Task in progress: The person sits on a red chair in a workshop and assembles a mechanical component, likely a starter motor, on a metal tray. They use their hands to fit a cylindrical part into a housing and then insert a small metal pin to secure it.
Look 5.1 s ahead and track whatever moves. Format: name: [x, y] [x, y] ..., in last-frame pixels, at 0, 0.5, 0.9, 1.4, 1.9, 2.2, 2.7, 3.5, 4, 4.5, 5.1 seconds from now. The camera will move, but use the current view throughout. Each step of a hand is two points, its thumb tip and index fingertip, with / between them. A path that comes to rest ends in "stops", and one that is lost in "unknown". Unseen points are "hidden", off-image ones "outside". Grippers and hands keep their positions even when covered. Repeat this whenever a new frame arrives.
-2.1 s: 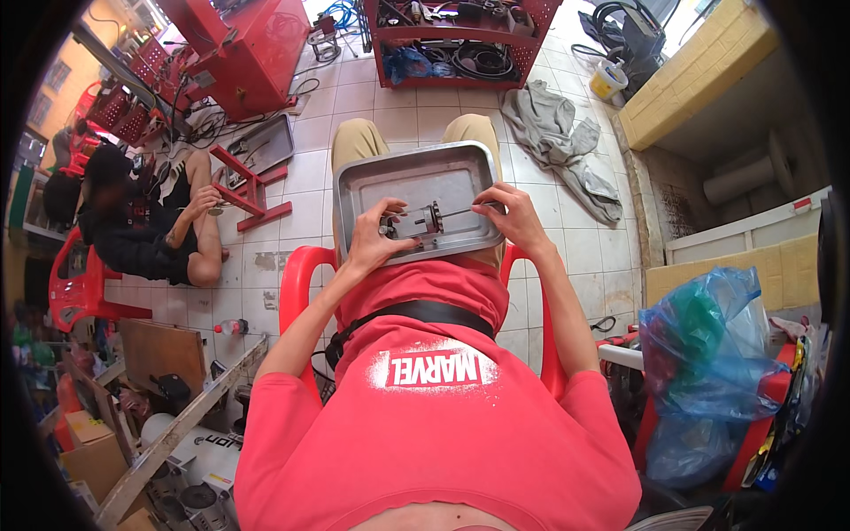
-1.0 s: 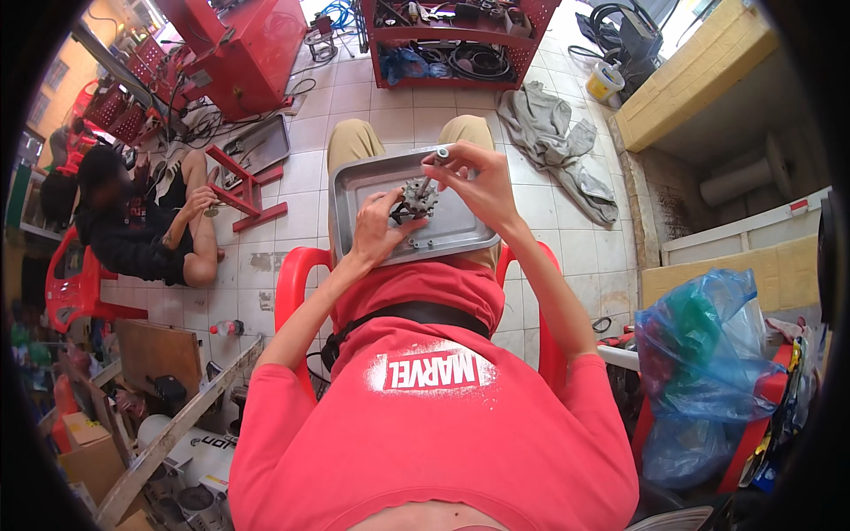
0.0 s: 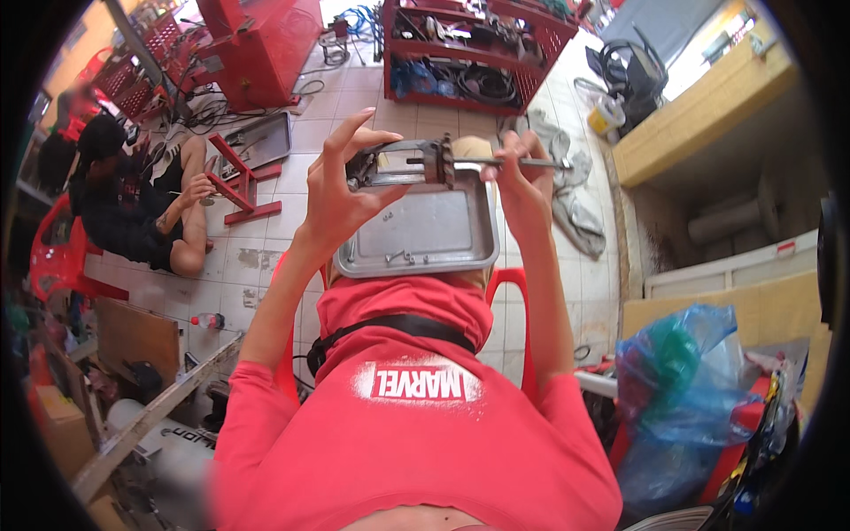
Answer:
metal puller housing with sprocket: [402, 163] [403, 189] [378, 192] [400, 220] [399, 232] [393, 245] [387, 248] [382, 236] stops
long threaded steel bolt: [502, 162] [515, 179] [506, 163] [498, 207] [488, 220] [491, 230] [487, 236] [480, 229] [489, 230] [483, 236] [482, 232]
left hand: [411, 181]/[377, 114] [406, 215]/[386, 150] [378, 208]/[337, 153] [402, 251]/[365, 181] [395, 257]/[359, 200] [374, 259]/[350, 212] [361, 272]/[339, 222] [378, 260]/[343, 199] [387, 259]/[349, 204] [381, 255]/[349, 203] [372, 250]/[344, 208]
right hand: [503, 152]/[513, 158] [544, 159]/[538, 171] [568, 190]/[610, 123] [502, 201]/[514, 201] [476, 222]/[500, 215] [478, 229]/[502, 222] [480, 237]/[504, 224] [477, 232]/[504, 222] stops

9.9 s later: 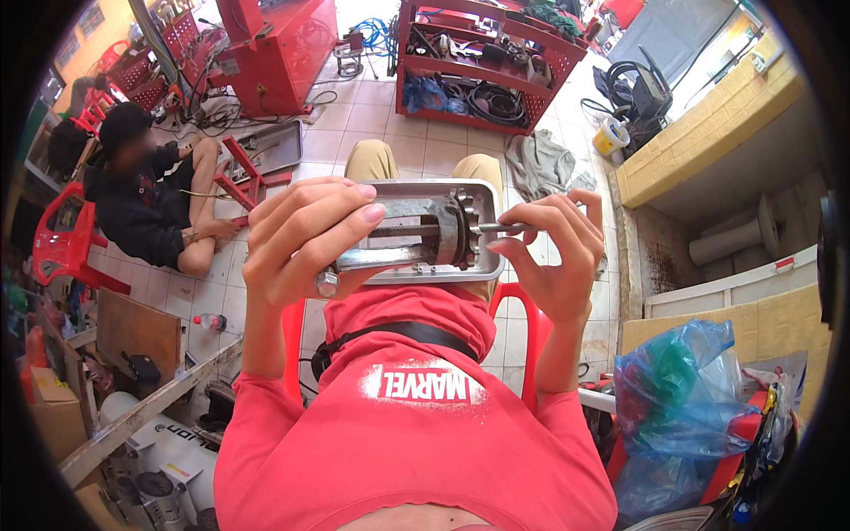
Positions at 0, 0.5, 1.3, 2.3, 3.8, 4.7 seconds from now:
left hand: [397, 251]/[377, 203] [395, 251]/[376, 204] [396, 247]/[381, 202] [392, 235]/[374, 186] [388, 239]/[363, 192] [387, 227]/[366, 181]

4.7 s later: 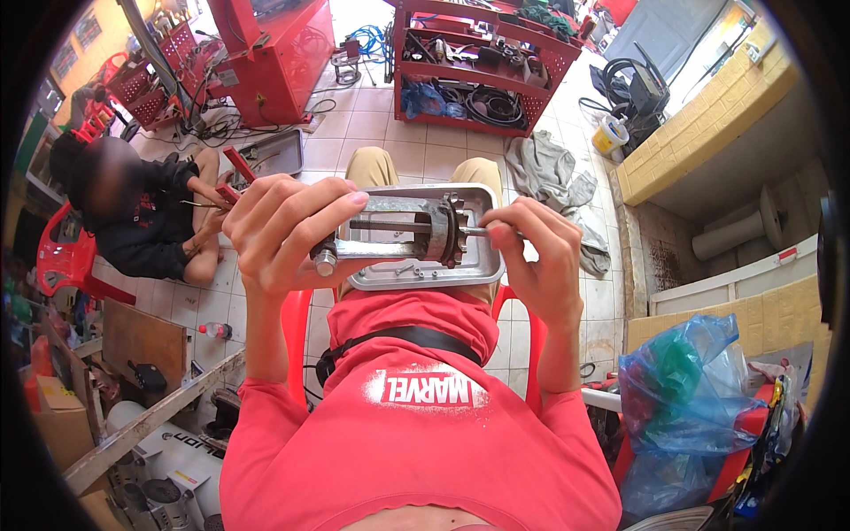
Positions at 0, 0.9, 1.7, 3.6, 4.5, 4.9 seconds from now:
long threaded steel bolt: [473, 232] [473, 238] [469, 224] [474, 223] [470, 215] [469, 212]

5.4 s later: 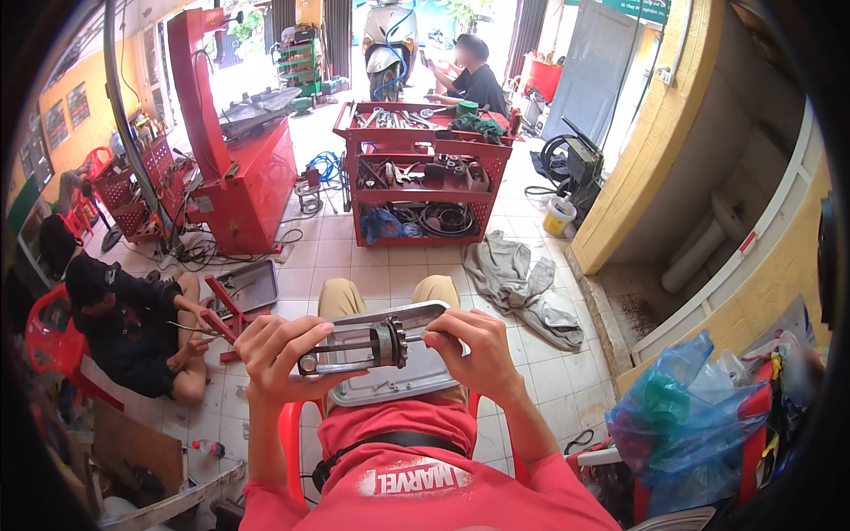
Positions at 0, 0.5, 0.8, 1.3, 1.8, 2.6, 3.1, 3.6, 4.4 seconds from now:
metal puller housing with sprocket: [355, 346] [356, 349] [359, 349] [357, 346] [360, 347] [362, 341] [368, 334] [387, 322] [386, 324]
long threaded steel bolt: [414, 339] [415, 344] [417, 343] [415, 341] [416, 341] [420, 339] [426, 329] [447, 317] [445, 321]
left hand: [360, 362]/[327, 327] [355, 362]/[330, 329] [355, 361]/[329, 331] [356, 357]/[330, 327] [361, 361]/[333, 329] [359, 350]/[337, 323] [364, 345]/[344, 316] [362, 345]/[343, 297] [340, 334]/[344, 300]
right hand: [423, 336]/[434, 336] [426, 339]/[435, 341] [427, 340]/[438, 343] [422, 343]/[425, 333] [423, 337]/[431, 335] [423, 336]/[432, 339] [433, 324]/[441, 327] [457, 308]/[464, 316] [453, 314]/[458, 327]

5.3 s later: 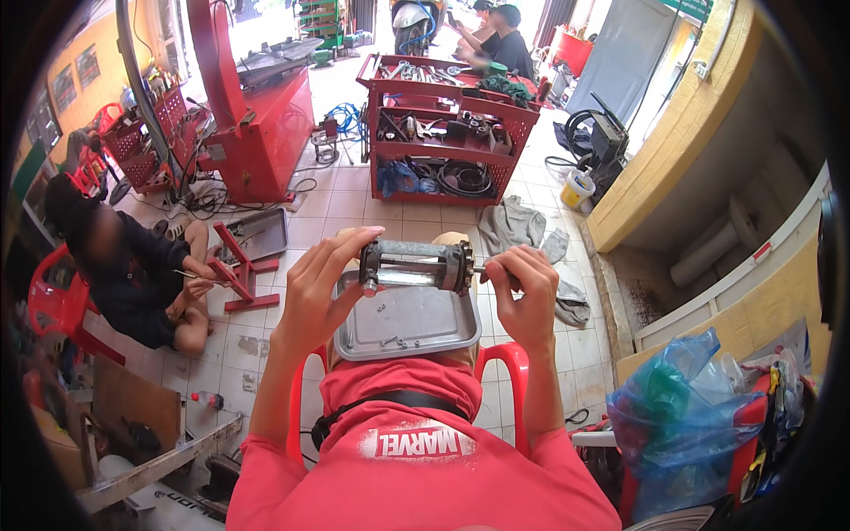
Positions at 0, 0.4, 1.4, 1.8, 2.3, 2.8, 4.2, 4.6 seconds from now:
metal puller housing with sprocket: [416, 265] [411, 262] [386, 270] [398, 269] [405, 273] [409, 280] stops
left hand: [380, 283]/[370, 229] [379, 276]/[368, 226] [389, 290]/[332, 251] [408, 284]/[367, 254] [407, 275]/[376, 251] [394, 346]/[384, 331] [388, 331]/[385, 326] [388, 330]/[385, 326]
right hand: [486, 261]/[492, 276] [482, 262]/[488, 268] [407, 312]/[397, 282] [392, 303]/[400, 256] [399, 287]/[404, 274] [407, 291]/[416, 272] [404, 294]/[413, 274] [402, 296]/[411, 276]

